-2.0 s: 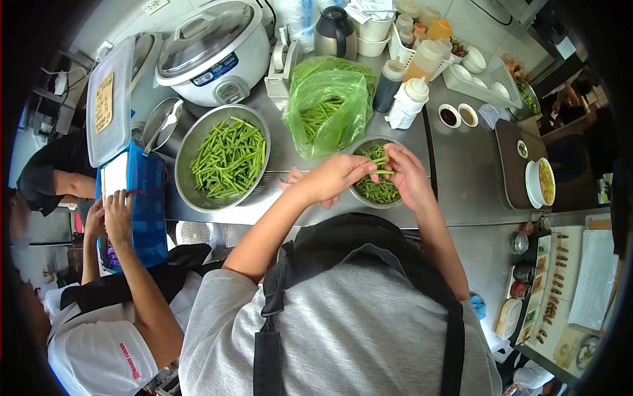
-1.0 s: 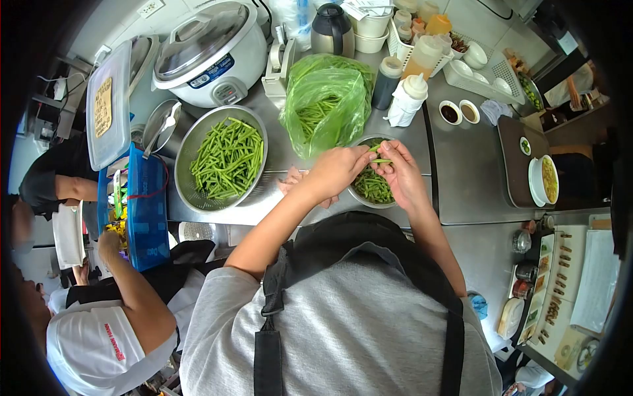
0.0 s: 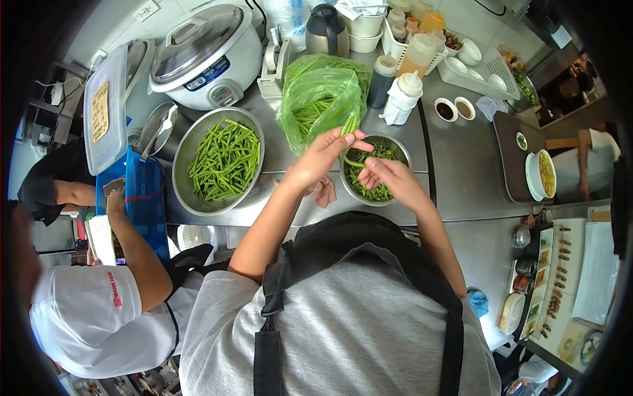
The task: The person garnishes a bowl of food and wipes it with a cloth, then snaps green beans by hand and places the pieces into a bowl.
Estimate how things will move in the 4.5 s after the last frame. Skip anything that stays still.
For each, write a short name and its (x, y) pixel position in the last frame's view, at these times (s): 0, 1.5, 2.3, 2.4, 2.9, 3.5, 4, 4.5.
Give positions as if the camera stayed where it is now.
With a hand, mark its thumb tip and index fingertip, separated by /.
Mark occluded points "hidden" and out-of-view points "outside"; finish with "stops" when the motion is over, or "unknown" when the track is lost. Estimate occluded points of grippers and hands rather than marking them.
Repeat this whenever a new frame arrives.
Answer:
small bunch of green beans: (349, 134) (349, 144) (348, 145) (351, 147) (348, 151) (304, 133) hidden hidden
left hand: (351, 135)/(362, 138) (349, 138)/(362, 140) (348, 143)/(362, 139) (349, 144)/(364, 141) (346, 148)/(361, 144) (295, 132)/(309, 125) (260, 120)/(260, 103) (343, 147)/(342, 135)
right hand: (371, 160)/(363, 177) (365, 156)/(350, 157) (383, 153)/(374, 156) (375, 157)/(365, 163) (358, 163)/(353, 178) (388, 141)/(381, 151) (375, 155)/(374, 153) (363, 145)/(362, 135)

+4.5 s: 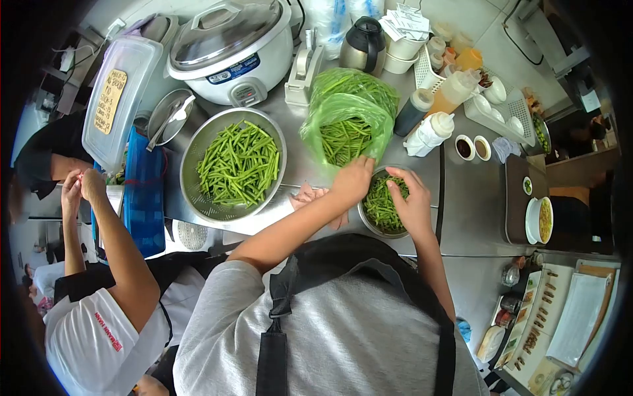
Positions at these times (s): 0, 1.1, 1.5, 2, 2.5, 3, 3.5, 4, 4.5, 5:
green plastic bag of beans: (350, 119) (350, 119) (350, 119) (350, 119) (350, 119) (351, 112) (358, 99) (352, 105) (362, 100) (353, 107)
green bean: hidden (367, 180) (366, 190) (370, 211) hidden hidden hidden hidden hidden hidden
left hand: (366, 174)/(367, 162) (359, 179)/(364, 172) (372, 196)/(364, 192) (382, 212)/(376, 212) (250, 173)/(237, 153) (311, 118)/(319, 120) (312, 79)/(326, 82) (309, 85)/(330, 91) (324, 75)/(326, 82) (319, 97)/(317, 96)
right hand: (392, 183)/(392, 173) (379, 187)/(371, 197) (395, 196)/(383, 198) (397, 211)/(389, 219) (406, 195)/(412, 202) (370, 126)/(368, 134) (408, 119)/(396, 108) (397, 111)/(381, 119) (414, 118)/(401, 112) (397, 125)/(397, 126)

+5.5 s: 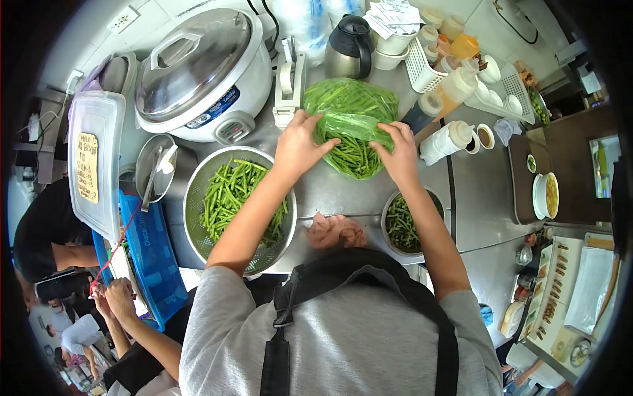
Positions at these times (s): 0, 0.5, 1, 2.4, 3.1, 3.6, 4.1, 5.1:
small steel bowl of bean trimmings: (412, 222) (412, 222) (412, 222) (412, 221) (396, 216) stops
green bean: hidden hidden hidden hidden (342, 161) (370, 206) (374, 211) (387, 232)
left hand: (330, 132)/(322, 120) (317, 102)/(320, 114) (322, 124)/(313, 113) (335, 151)/(339, 143) (355, 161)/(348, 156) (369, 198)/(364, 192) (367, 202)/(375, 201) (379, 235)/(385, 226)
right hand: (380, 140)/(384, 125) (386, 110)/(378, 109) (379, 132)/(384, 120) (442, 224)/(441, 215) (436, 204)/(436, 190) (377, 213)/(376, 208) (376, 226)/(375, 228) (396, 231)/(392, 243)

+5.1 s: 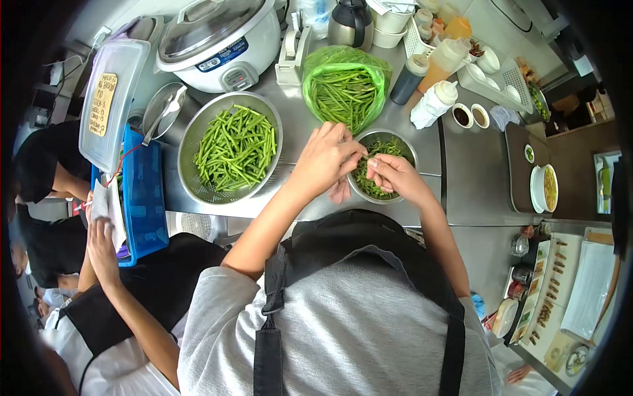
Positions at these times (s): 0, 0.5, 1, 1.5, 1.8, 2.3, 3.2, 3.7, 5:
green bean: hidden hidden hidden (359, 109) (374, 137) (388, 145) (377, 141) (371, 133) hidden
left hand: (355, 160)/(362, 150) (261, 132)/(256, 118) (351, 93)/(357, 89) (357, 111)/(362, 104) (368, 141)/(374, 132) (377, 149)/(384, 141) (359, 149)/(352, 142) (357, 139)/(346, 139) (236, 129)/(228, 116)
right hand: (374, 160)/(370, 175) (401, 149)/(390, 147) (395, 156)/(383, 153) (390, 139)/(387, 143) (378, 137)/(375, 149) (400, 143)/(391, 155) (396, 137)/(384, 145) (380, 133)/(375, 145) (373, 89)/(372, 85)

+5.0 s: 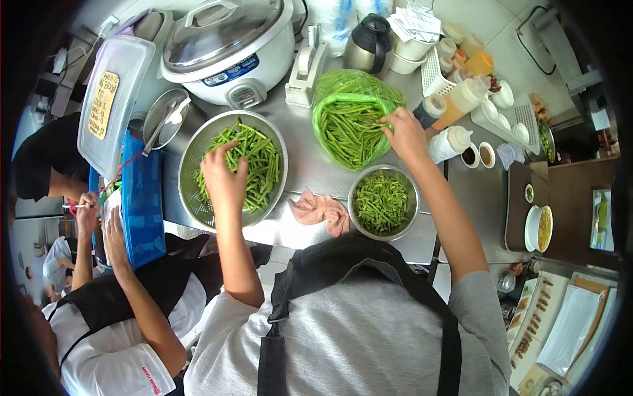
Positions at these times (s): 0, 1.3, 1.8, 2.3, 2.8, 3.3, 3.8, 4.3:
green bean: hidden hidden hidden (364, 130) (372, 139) (381, 144) (385, 167) (382, 189)
left hand: (241, 160)/(233, 145) (358, 129)/(357, 117) (354, 131)/(355, 123) (352, 121)/(355, 115) (355, 135)/(368, 124) (368, 143)/(369, 136) (378, 168)/(384, 159) (377, 197)/(378, 191)
right hand: (385, 127)/(386, 122) (392, 190)/(390, 178) (396, 173)/(394, 164) (364, 139)/(376, 134) (378, 146)/(383, 144) (374, 145)/(379, 137) (395, 176)/(399, 172) (396, 202)/(390, 199)

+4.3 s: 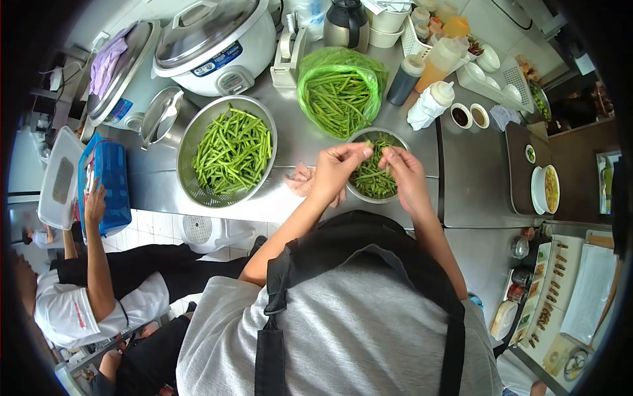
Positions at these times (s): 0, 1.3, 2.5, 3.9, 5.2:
left hand: (365, 153)/(366, 148) (275, 128)/(274, 107) (360, 138)/(362, 137) (327, 99)/(326, 93) (370, 159)/(373, 153)
right hand: (385, 156)/(379, 154) (358, 111)/(363, 108) (373, 159)/(370, 158) (378, 135)/(375, 134) (389, 167)/(388, 151)

